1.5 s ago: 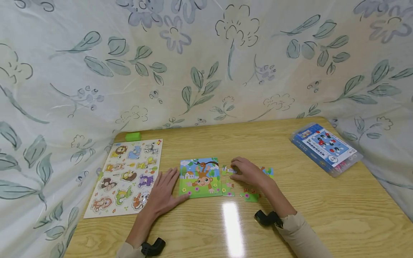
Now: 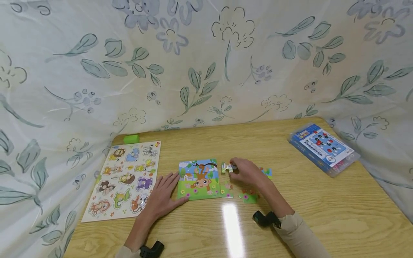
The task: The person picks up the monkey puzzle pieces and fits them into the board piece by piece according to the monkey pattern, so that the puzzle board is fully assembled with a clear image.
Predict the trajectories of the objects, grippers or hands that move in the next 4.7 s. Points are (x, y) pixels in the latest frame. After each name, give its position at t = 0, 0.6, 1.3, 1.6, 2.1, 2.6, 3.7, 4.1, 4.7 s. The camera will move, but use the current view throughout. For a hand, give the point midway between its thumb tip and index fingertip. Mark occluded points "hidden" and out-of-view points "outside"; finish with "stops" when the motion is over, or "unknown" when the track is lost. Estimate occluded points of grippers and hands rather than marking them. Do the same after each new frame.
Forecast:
puzzle piece with white fence and house: (226, 168) (206, 174) (187, 178) stops
right hand: (231, 170) (210, 178) (190, 187) (190, 187) (190, 183) (190, 182) (192, 183) (223, 169) (243, 174)

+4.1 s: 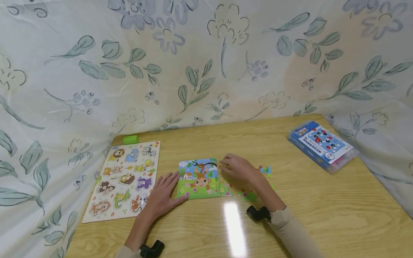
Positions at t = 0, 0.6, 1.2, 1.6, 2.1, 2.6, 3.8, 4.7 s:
puzzle piece with monkey's body: (243, 172) (243, 172) (243, 172) (242, 171) (241, 170) (241, 170) (199, 174) (197, 175)
right hand: (222, 168) (242, 172) (244, 176) (243, 175) (243, 173) (242, 173) (203, 183) (202, 183)

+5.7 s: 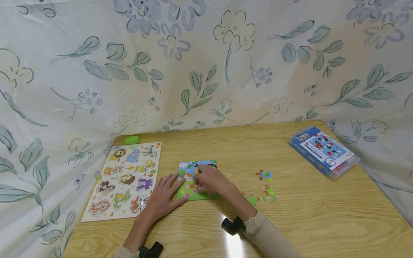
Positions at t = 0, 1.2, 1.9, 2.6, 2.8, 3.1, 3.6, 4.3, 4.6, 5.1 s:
right hand: (197, 184) (199, 188) (256, 176) (270, 177) (269, 178) (269, 178) (269, 178) (271, 178) (270, 176) (267, 174)

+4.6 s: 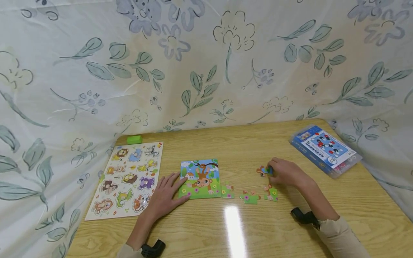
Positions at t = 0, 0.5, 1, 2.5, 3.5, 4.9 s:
puzzle piece with monkey's arm and blue sky: (265, 171) (264, 169) (260, 168) (260, 162) (257, 166) (206, 176)
right hand: (272, 175) (268, 172) (265, 172) (263, 168) (260, 172) (213, 182)

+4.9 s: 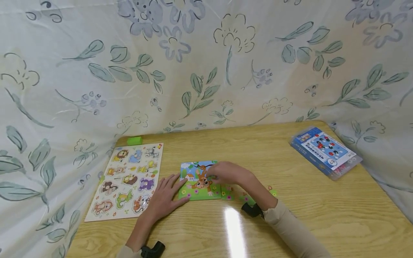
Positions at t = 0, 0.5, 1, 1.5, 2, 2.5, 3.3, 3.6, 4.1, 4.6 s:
right hand: (213, 182) (212, 183) (211, 183) (211, 182) (211, 183) (211, 184) (222, 189) (228, 194) (230, 199) (230, 198)

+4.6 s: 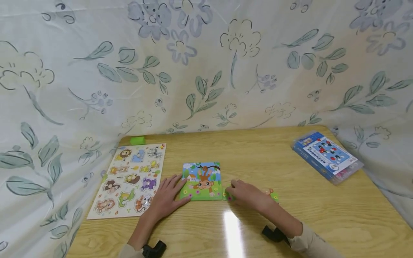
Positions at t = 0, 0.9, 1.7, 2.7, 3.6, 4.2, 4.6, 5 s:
green corner puzzle piece with flowers: (227, 194) (228, 192) (228, 178) (188, 189) stops
right hand: (232, 199) (230, 198) (231, 182) (193, 192) (194, 192) (196, 194) (220, 183) (243, 192)

